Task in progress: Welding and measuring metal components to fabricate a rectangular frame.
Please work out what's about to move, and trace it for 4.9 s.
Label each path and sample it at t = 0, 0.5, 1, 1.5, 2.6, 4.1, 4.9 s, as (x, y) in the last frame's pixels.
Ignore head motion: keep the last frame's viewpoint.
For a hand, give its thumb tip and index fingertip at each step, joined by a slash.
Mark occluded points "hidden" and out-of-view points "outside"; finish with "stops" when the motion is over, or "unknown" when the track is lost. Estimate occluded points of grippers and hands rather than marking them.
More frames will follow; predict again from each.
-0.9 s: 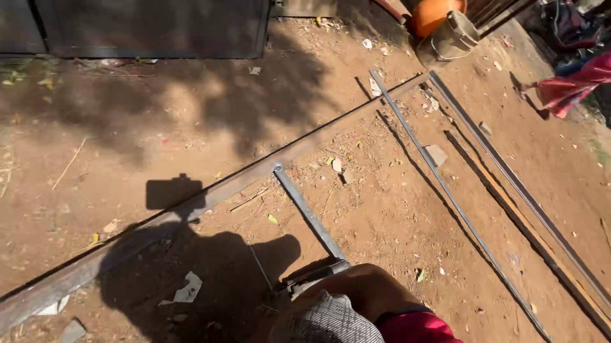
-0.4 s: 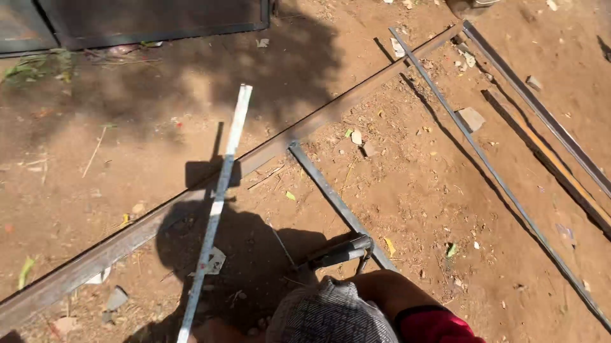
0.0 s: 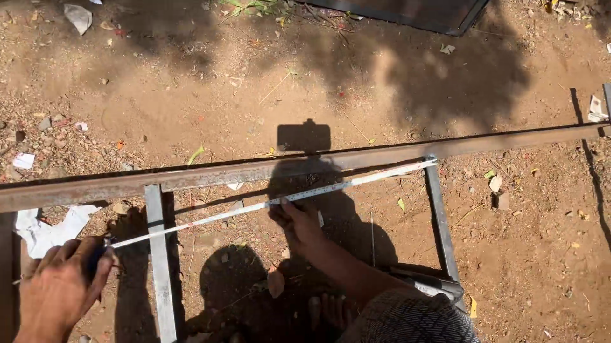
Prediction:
tape measure with blue case and white blade: (267, 204) (227, 192) (232, 190) (230, 184) (219, 183) (206, 186) (205, 187)
short flat grey metal bar: (160, 262) (160, 262) (160, 262) (160, 262) (160, 262) (124, 292) (118, 294)
right hand: (284, 204)/(281, 206) (299, 187)/(296, 188) (300, 185)/(297, 184) (303, 178)/(302, 178) (193, 235)/(204, 239) (152, 225)/(157, 227) (154, 225)/(158, 229)

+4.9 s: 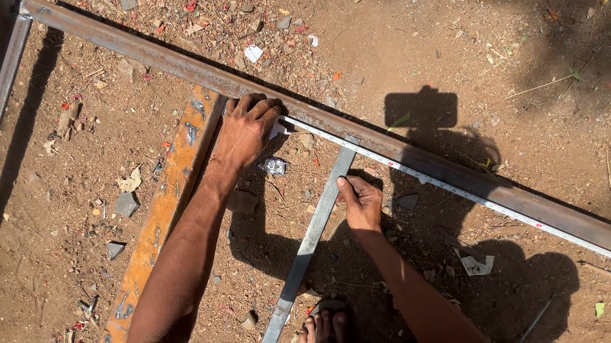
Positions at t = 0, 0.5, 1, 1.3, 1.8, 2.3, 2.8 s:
tape measure with blue case and white blade: (406, 171) (408, 172) (409, 189) (433, 222) (327, 266) (416, 240) (360, 189)
short flat grey metal bar: (309, 242) (309, 244) (313, 243) (313, 243) (313, 243) (319, 231) (310, 245)
left hand: (268, 128)/(278, 110) (267, 128)/(277, 110) (280, 159)/(279, 145) (316, 238)/(317, 218) (304, 270)/(292, 243) (297, 300)/(280, 278) (287, 314)/(279, 303)
right hand: (338, 180)/(335, 183) (338, 181)/(335, 182) (384, 179)/(373, 174) (356, 220)/(345, 219) (318, 266)/(312, 272) (398, 209)/(395, 220) (354, 162)/(349, 162)

